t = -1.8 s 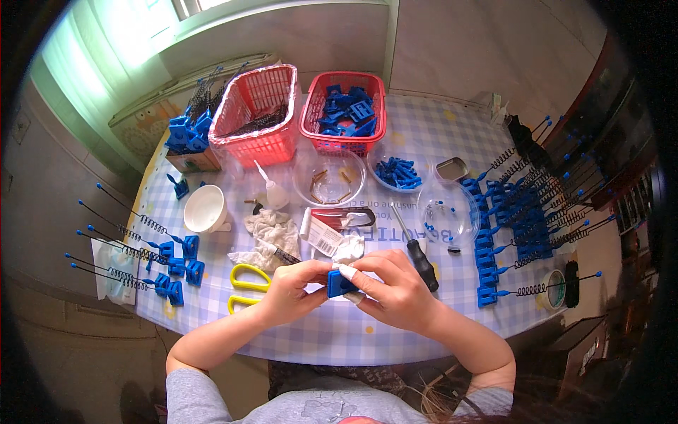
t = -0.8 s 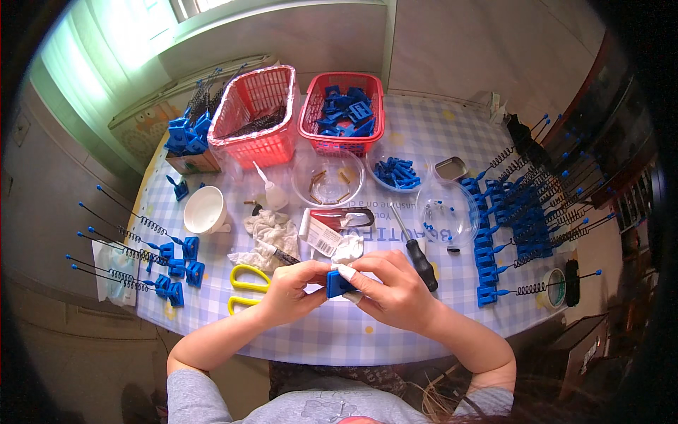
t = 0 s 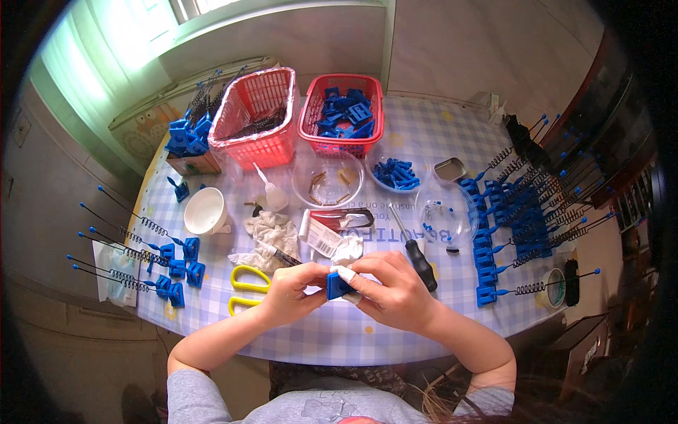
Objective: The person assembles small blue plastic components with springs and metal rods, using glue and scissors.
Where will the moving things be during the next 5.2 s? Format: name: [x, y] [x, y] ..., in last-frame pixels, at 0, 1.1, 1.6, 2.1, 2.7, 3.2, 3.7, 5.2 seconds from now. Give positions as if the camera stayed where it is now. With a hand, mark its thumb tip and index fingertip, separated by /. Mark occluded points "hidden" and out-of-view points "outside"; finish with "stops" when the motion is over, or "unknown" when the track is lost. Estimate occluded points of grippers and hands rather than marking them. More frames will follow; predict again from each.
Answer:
right hand: [360, 296]/[350, 277] [355, 301]/[359, 259] [358, 304]/[355, 270] [358, 307]/[354, 272] [368, 266]/[359, 262] [360, 279]/[361, 256] [355, 301]/[352, 268] [351, 300]/[349, 273]

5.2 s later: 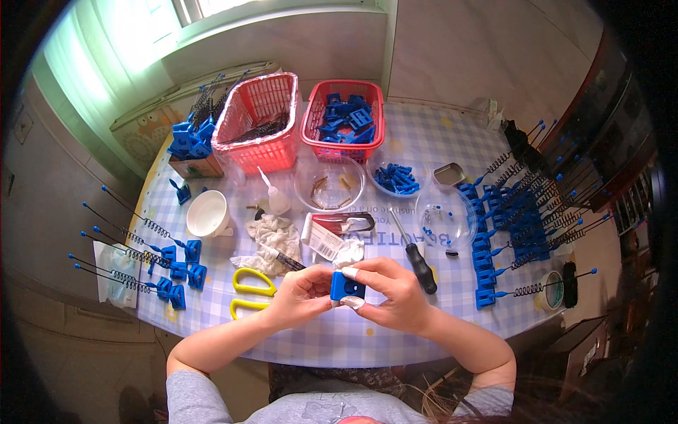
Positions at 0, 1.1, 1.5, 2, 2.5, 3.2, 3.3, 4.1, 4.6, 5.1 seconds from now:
blue plastic plate with round hole: [350, 287] [346, 275] [344, 278] [344, 279] [342, 276] [342, 279] [342, 280] [346, 294] [344, 279] [341, 273]
right hand: [352, 302]/[351, 275] [360, 273]/[358, 265] [357, 280]/[358, 268] [359, 280]/[361, 270] [366, 265]/[361, 270] unknown

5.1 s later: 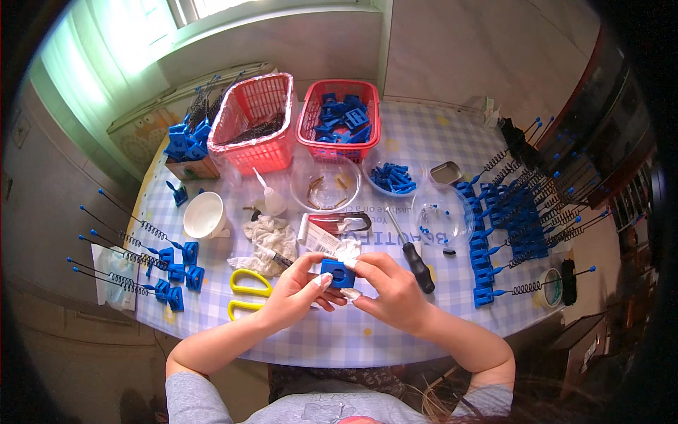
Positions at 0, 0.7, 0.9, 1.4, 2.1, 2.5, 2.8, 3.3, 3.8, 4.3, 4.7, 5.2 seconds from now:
blue plastic base with slots: [337, 276] [338, 277] [337, 277] [339, 278] [336, 282] [339, 291] [340, 294] [342, 296] [331, 280] [334, 280] [336, 282] [335, 287]
blue plastic plate with round hole: [338, 273] [342, 275] [342, 275] [344, 277] [345, 281] [347, 291] [346, 294] [348, 296] [336, 278] [339, 279] [340, 281] [340, 286]
left hand: [328, 277]/[331, 260] [334, 293]/[333, 263] [335, 295]/[334, 265] [336, 296]/[331, 268] [332, 295]/[331, 263] [336, 310]/[337, 275] [342, 314]/[339, 280] [340, 314]/[338, 281] [330, 293]/[324, 268] [332, 295]/[329, 270] [335, 298]/[329, 275] [337, 302]/[328, 285]
right hand: [355, 293]/[354, 265] [354, 293]/[356, 265] [354, 292]/[357, 264] [355, 294]/[358, 263] [357, 297]/[355, 267] [358, 296]/[356, 275] [354, 296]/[356, 280] [356, 297]/[357, 278] [358, 301]/[349, 268] [356, 304]/[347, 270] [357, 306]/[349, 265] [357, 306]/[346, 278]

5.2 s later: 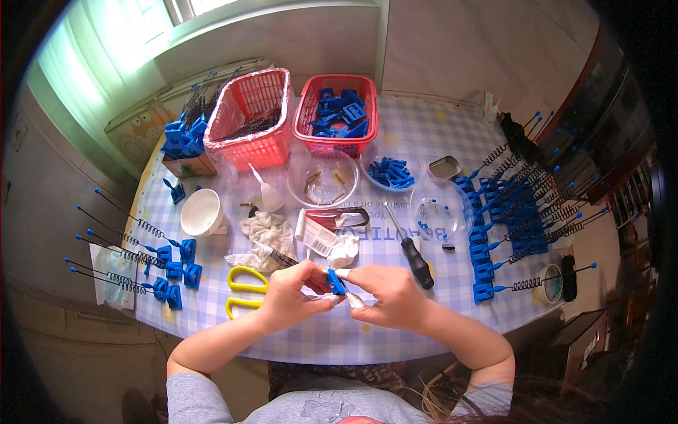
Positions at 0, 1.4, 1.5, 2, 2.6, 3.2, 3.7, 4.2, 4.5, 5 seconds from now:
blue plastic base with slots: [334, 283] [336, 282] [337, 284] [336, 291] [335, 293] [336, 295] [341, 302] stops
blue plastic plate with round hole: [338, 282] [341, 281] [342, 282] [341, 292] [341, 293] [342, 297] [346, 303] [345, 306] stops
left hand: [336, 299]/[326, 281] [333, 297]/[323, 283] [331, 297]/[323, 280] [333, 303]/[328, 280] [333, 302]/[321, 292] [333, 303]/[325, 296] [335, 307]/[330, 299] [334, 311]/[337, 294] [332, 312]/[334, 296] [332, 312]/[328, 301]
right hand: [356, 303]/[344, 274] [367, 284]/[357, 265] [365, 286]/[356, 257] [347, 307]/[348, 264] [347, 307]/[355, 270] [349, 305]/[356, 271] [354, 309]/[361, 279] [355, 311]/[358, 285] [355, 312]/[356, 288] [355, 311]/[356, 291]

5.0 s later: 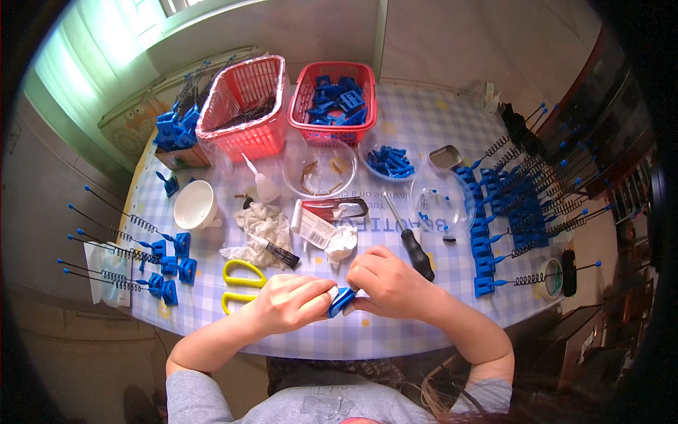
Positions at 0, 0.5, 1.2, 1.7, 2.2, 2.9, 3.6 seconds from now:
blue plastic base with slots: [339, 301] [328, 279] [332, 267] [342, 281] [356, 294] [351, 307] [352, 309]
blue plastic plate with round hole: [344, 303] [359, 344] [359, 344] [359, 344] [359, 344] [358, 345] [372, 348]
left hand: [330, 307]/[325, 296] [321, 291]/[312, 278] [329, 281]/[330, 257] [337, 296]/[338, 271] [325, 294]/[330, 270] [325, 293]/[325, 273] [335, 320]/[345, 301]
right hand: [353, 305]/[355, 285] [362, 276]/[368, 271] [378, 293]/[375, 274] [385, 327]/[387, 292] [369, 309]/[377, 272] [383, 358]/[366, 334] [375, 360]/[372, 332]

